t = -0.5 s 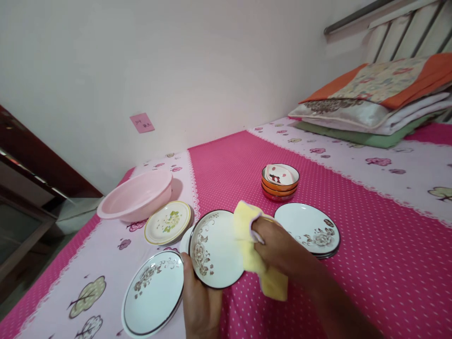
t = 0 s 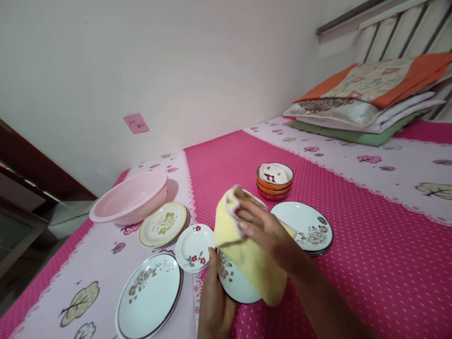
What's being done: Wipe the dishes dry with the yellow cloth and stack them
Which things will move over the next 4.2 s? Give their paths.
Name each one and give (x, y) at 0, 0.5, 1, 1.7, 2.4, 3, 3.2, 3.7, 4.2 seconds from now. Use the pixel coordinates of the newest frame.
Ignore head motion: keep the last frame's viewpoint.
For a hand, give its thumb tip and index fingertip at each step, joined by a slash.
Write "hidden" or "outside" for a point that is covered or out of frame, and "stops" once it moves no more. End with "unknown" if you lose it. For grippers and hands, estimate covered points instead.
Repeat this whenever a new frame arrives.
yellow cloth with purple trim: (249, 249) (268, 281) (264, 292) (233, 291) (258, 286) (231, 281) (228, 285) (245, 287) (219, 288)
dark-rimmed white plate with brown flowers: (242, 268) (250, 291) (239, 301) (200, 261) (231, 287) (201, 262) (196, 258) (213, 276) (190, 261)
left hand: (213, 249)/(226, 232) (225, 253)/(233, 241) (222, 257)/(230, 248) (174, 260)/(184, 245) (208, 255)/(214, 247) (178, 256)/(182, 249) (170, 259)/(179, 250) (189, 252)/(195, 264) (165, 270)/(175, 253)
right hand: (241, 220)/(231, 199) (233, 253)/(219, 236) (231, 265)/(240, 260) (214, 245)/(208, 243) (236, 258)/(233, 260) (219, 246)/(210, 239) (217, 244)/(208, 228) (226, 254)/(218, 253) (208, 246)/(200, 246)

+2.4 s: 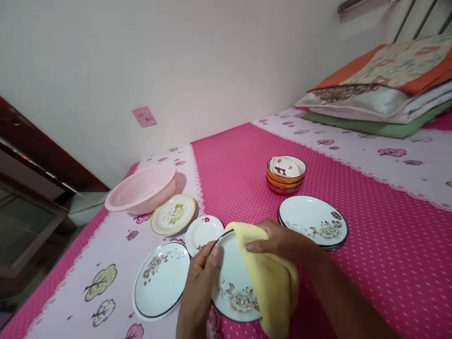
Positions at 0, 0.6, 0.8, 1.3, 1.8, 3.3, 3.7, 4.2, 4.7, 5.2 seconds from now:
yellow cloth with purple trim: (268, 275) (241, 269) (238, 273) (255, 275) (229, 275) (227, 258) (241, 260) (262, 256) (268, 274) (256, 270)
dark-rimmed white plate with brown flowers: (242, 275) (211, 250) (206, 247) (223, 263) (200, 249) (207, 222) (197, 228) (231, 264) (245, 290) (221, 260)
left hand: (219, 244)/(224, 236) (189, 243)/(192, 238) (182, 246)/(189, 239) (200, 240)/(205, 252) (177, 257)/(185, 241) (201, 237)/(194, 229) (187, 243)/(180, 233) (209, 252)/(208, 239) (223, 256)/(226, 244) (195, 242)/(195, 234)
right hand: (246, 248)/(242, 250) (230, 235)/(220, 229) (228, 233)/(218, 218) (237, 244)/(228, 243) (218, 235)/(210, 236) (212, 234)/(209, 227) (232, 235)/(229, 230) (239, 220)/(234, 218) (233, 247)/(231, 243) (237, 236)/(230, 229)

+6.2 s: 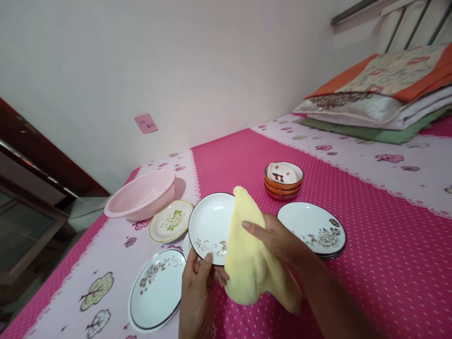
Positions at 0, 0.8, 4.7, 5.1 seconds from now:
yellow cloth with purple trim: (253, 254) (255, 230) hidden (242, 267)
dark-rimmed white plate with brown flowers: (218, 230) (195, 229) (317, 227) (317, 227)
left hand: (214, 251)/(210, 241) (198, 252)/(188, 247) (258, 286)/(257, 301) (135, 331)/outside
right hand: (242, 220)/(236, 215) (243, 255)/(243, 242) unknown

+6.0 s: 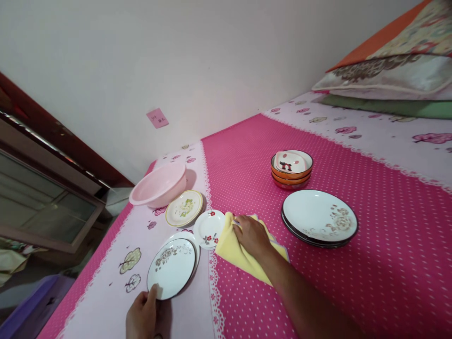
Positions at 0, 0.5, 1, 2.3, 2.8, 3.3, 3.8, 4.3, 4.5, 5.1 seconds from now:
yellow cloth with purple trim: (246, 249) (245, 248) (246, 248) (249, 255) (263, 213) (233, 234) (244, 233) (243, 249) (240, 250) (252, 244)
dark-rimmed white plate with brown flowers: (172, 268) (171, 274) hidden (200, 230) (204, 231) (227, 231) (230, 233) (215, 232) (219, 233) (223, 235)
left hand: (158, 282)/(155, 301) (156, 285)/(151, 288) unknown
right hand: (236, 224)/(235, 222) (237, 224)/(235, 223) (237, 224)/(236, 222) (237, 221)/(240, 226) (270, 184)/(262, 184) (232, 208)/(226, 204) (222, 232)/(217, 224) (227, 240)/(224, 235) (216, 245)/(211, 245) (237, 217)/(231, 219)

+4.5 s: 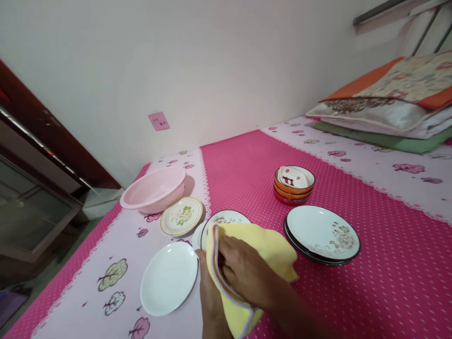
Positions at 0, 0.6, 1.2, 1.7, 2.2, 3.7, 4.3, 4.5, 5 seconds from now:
yellow cloth with purple trim: (249, 266) (259, 259) (252, 271) (263, 267) (250, 287) (250, 280) (242, 257) (244, 255) (265, 273)
dark-rimmed white plate with brown flowers: (226, 245) (229, 248) (227, 244) (227, 246) (217, 244) (243, 276) (221, 249) (220, 245) (248, 276)
left hand: (205, 248)/(221, 235) (207, 248)/(217, 233) (201, 250)/(208, 249) (217, 251)/(214, 233) (202, 249)/(208, 244) (228, 258)/(228, 243) (201, 246)/(201, 233) (202, 246)/(203, 233) (228, 251)/(228, 243)
right hand: (222, 259)/(217, 258) (242, 229)/(237, 230) (211, 261)/(203, 257) (242, 232)/(235, 230) (225, 266)/(216, 275) (241, 246)/(246, 248) (236, 230)/(231, 227) (235, 233)/(230, 229) (250, 246)/(251, 249)

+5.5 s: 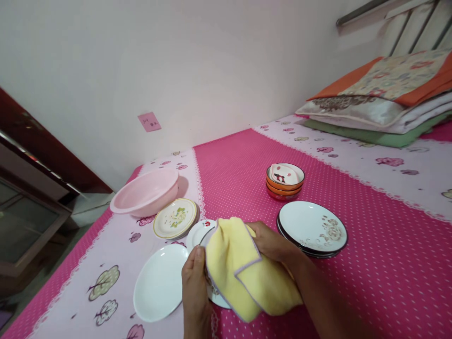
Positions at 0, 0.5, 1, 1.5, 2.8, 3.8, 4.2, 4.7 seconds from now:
yellow cloth with purple trim: (247, 269) (240, 259) (251, 279) (235, 255) (243, 253) (272, 265) (253, 254) (262, 273)
dark-rimmed white plate with brown flowers: (233, 267) (216, 251) (235, 290) (212, 248) (218, 244) (195, 239) (188, 237) (186, 238)
left hand: (204, 245)/(209, 254) (190, 248)/(195, 244) (212, 251)/(220, 254) (185, 249)/(203, 257) (201, 242)/(204, 236) unknown
right hand: (237, 242)/(236, 245) (236, 239)/(234, 247) (241, 254)/(243, 259) (230, 242)/(221, 234) (239, 243)/(231, 233) (259, 228)/(252, 211) (251, 243)/(248, 232) (250, 245)/(256, 243)

